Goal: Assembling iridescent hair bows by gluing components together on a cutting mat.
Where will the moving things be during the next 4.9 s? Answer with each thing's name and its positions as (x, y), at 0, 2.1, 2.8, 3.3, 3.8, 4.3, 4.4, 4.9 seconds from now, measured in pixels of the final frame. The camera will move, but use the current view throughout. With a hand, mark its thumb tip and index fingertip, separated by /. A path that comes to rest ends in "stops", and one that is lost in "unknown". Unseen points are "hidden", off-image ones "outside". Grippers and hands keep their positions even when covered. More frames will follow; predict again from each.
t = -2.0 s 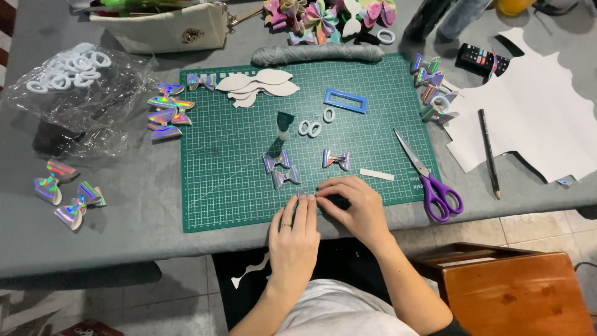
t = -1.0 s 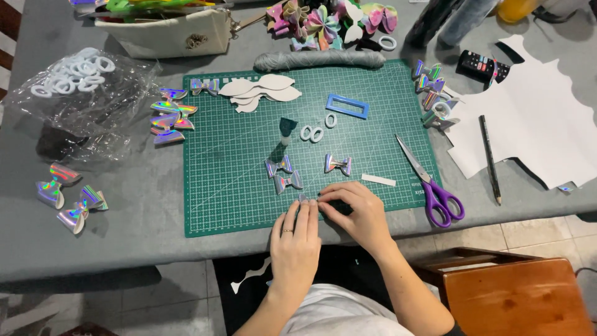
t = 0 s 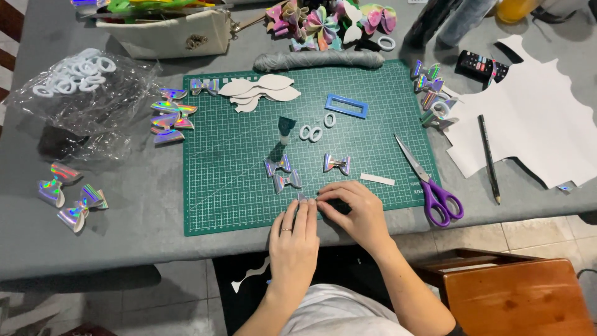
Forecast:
right hand: (322, 205)/(323, 196) outside (325, 206)/(326, 192) (320, 205)/(322, 196) stops

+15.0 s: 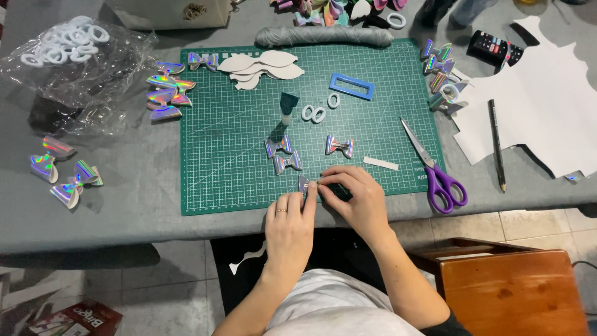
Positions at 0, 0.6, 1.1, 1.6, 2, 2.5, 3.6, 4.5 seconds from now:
right hand: (322, 189)/(325, 181) (322, 189)/(325, 181) (322, 189)/(324, 181) (322, 189)/(325, 181) (322, 189)/(325, 181) (323, 190)/(325, 181) (336, 201)/(338, 180) (330, 200)/(329, 171)

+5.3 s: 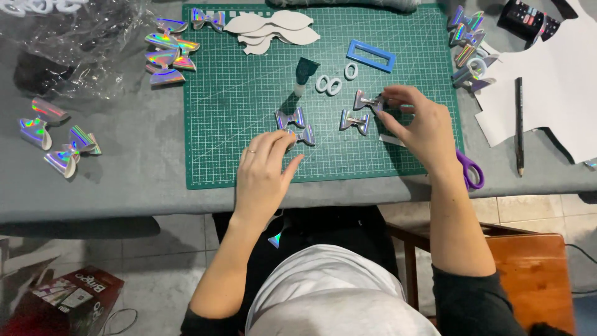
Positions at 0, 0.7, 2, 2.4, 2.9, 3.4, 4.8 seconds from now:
small iridescent bow: (299, 137) (309, 161) (313, 161) stops
dark green glue tube: (304, 76) (304, 76) (381, 138) (359, 140) (344, 142) (340, 144) (337, 142)
left hand: (301, 158)/(291, 141) (315, 166)/(309, 148) (330, 208)/(316, 175) (345, 207)/(325, 167) stops
right hand: (379, 114)/(388, 88) (337, 92)/(338, 72) (383, 144)/(377, 139) (356, 147)/(354, 142) (341, 150)/(340, 145) (337, 149)/(335, 144) (335, 151)/(334, 147)

